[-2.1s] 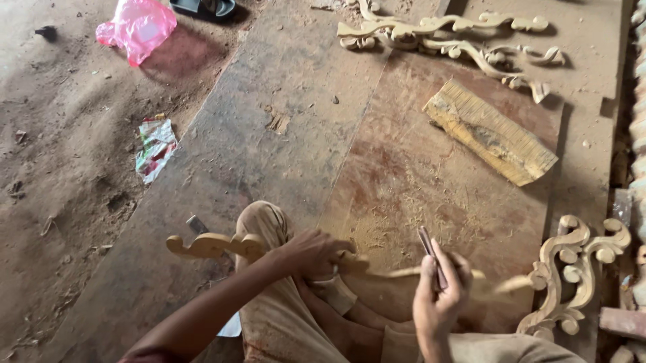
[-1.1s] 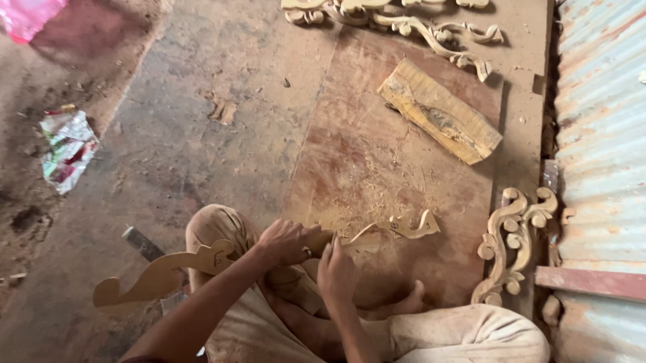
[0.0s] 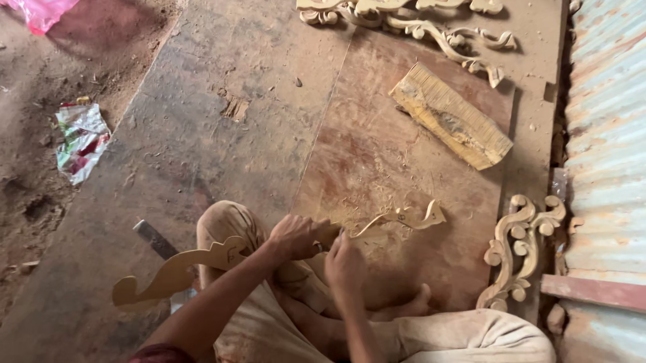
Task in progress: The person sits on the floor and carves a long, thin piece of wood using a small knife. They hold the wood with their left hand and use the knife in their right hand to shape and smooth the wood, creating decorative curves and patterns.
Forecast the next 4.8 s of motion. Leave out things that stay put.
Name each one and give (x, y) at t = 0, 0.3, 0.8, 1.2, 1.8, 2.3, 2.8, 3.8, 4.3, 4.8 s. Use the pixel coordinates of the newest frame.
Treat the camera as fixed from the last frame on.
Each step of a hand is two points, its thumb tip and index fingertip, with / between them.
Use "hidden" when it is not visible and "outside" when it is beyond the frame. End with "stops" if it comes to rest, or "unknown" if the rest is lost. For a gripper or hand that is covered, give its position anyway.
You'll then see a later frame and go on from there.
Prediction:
long thin curved wood piece: (295, 240) (294, 240) (296, 241) (297, 238) (299, 243) (284, 239) (269, 231) (267, 216) (327, 219) (322, 202)
small dark knife blade: (342, 235) (344, 232) (337, 236) (343, 229) (344, 233) (444, 256) (412, 284) (398, 266) (355, 331) (339, 281)
left hand: (325, 245)/(324, 228) (324, 244)/(324, 225) (325, 245)/(329, 227) (326, 246)/(328, 230) (324, 246)/(328, 231) (309, 236)/(323, 212) (282, 228)/(303, 211) (290, 230)/(292, 223) (321, 215)/(328, 207) (325, 189)/(305, 156)
right hand: (339, 236)/(344, 231) (339, 236)/(343, 232) (338, 233)/(340, 233) (339, 235)/(344, 234) (337, 235)/(342, 237) (434, 267)/(434, 251) (410, 287)/(411, 275) (394, 273)/(399, 272) (351, 318)/(345, 320) (337, 280)/(336, 280)

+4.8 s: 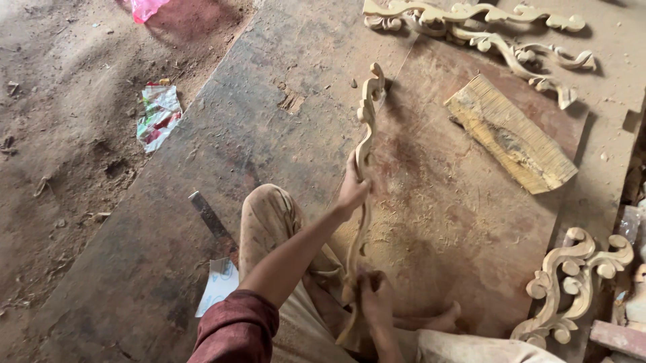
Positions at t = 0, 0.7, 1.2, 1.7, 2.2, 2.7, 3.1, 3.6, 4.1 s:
long thin curved wood piece: (363, 197) (354, 190) (361, 183) (350, 178) (341, 180) (340, 171) (340, 169) (342, 171) (335, 174)
small dark knife blade: (367, 277) (363, 263) (359, 257) (381, 240) (380, 244) (369, 234) (364, 206) (359, 199) (365, 228)
left hand: (368, 184)/(353, 149) (367, 163)/(367, 174) (374, 159)/(371, 176) (358, 158)/(360, 160) (342, 148)/(346, 157) (340, 137)/(343, 155) (341, 138)/(341, 153) (341, 143)/(340, 153) (337, 145)/(339, 155)
right hand: (366, 275)/(365, 276) (367, 267)/(369, 252) (363, 242)/(359, 242) (372, 247)/(378, 238) (375, 238)/(371, 235) (366, 227)/(364, 225) (355, 201)/(355, 202) (357, 202)/(358, 204) (357, 203)/(360, 209)

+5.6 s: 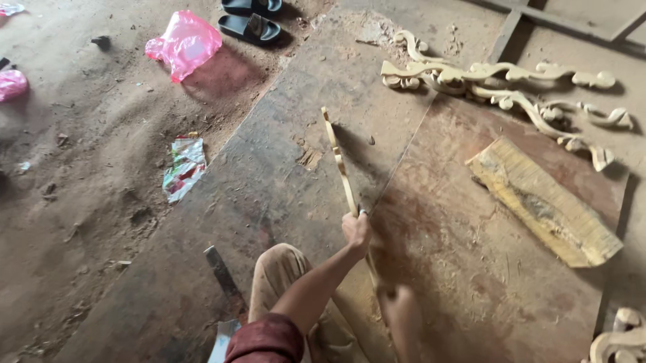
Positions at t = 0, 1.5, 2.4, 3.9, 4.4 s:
small dark knife blade: (388, 294) (393, 297) (394, 297) (394, 286) (389, 269)

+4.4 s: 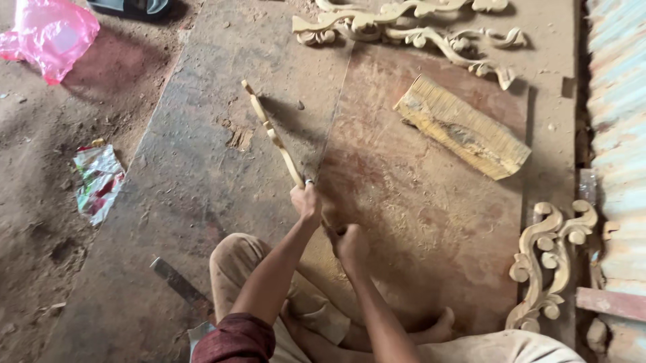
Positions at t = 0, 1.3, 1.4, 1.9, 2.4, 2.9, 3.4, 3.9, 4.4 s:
small dark knife blade: (338, 233) (349, 249) (354, 259) (345, 239) (345, 231) (356, 259) (350, 237) (345, 228) (353, 256)
right hand: (330, 240)/(342, 247) (337, 239)/(347, 245) (337, 242)/(350, 251) (337, 238)/(348, 246) (333, 235)/(347, 241) (337, 240)/(352, 248) (338, 236)/(350, 244) (344, 236)/(351, 242) (336, 235)/(351, 248)

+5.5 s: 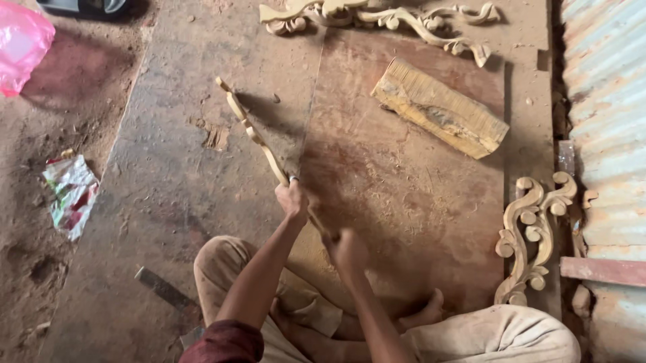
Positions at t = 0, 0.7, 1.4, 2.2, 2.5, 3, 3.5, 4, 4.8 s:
small dark knife blade: (334, 239) (334, 234) (336, 241) (336, 243) (339, 256) (341, 258) (340, 258) (340, 257) hidden
right hand: (324, 239)/(336, 247) (324, 241)/(336, 250) (324, 239)/(336, 248) (324, 241)/(335, 247) (322, 242)/(333, 246) (326, 255)/(339, 262) (326, 256)/(339, 263) (327, 255)/(340, 262) (439, 167)/(452, 165)

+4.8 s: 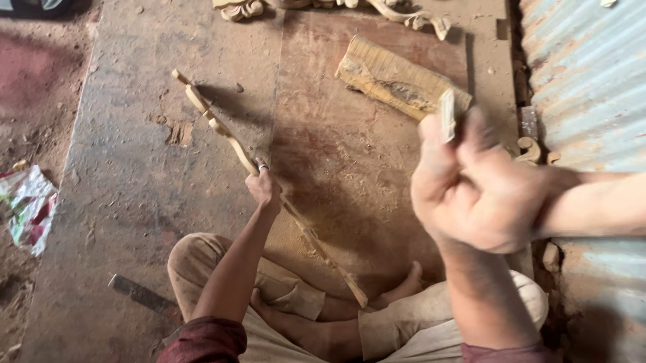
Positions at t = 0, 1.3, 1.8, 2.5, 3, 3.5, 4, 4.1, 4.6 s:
long thin curved wood piece: (273, 192) (271, 179) stops
small dark knife blade: hidden (341, 247) (340, 247) (341, 235) (323, 232) (299, 203) (305, 202) (315, 224) (319, 227)
right hand: (387, 132)/(399, 129) (328, 240)/(333, 248) (329, 240)/(333, 248) (330, 230)/(327, 235) (311, 229)/(315, 230) (293, 206)/(305, 209) (300, 206)/(307, 210) (303, 217)/(312, 219) (303, 221)/(316, 222)

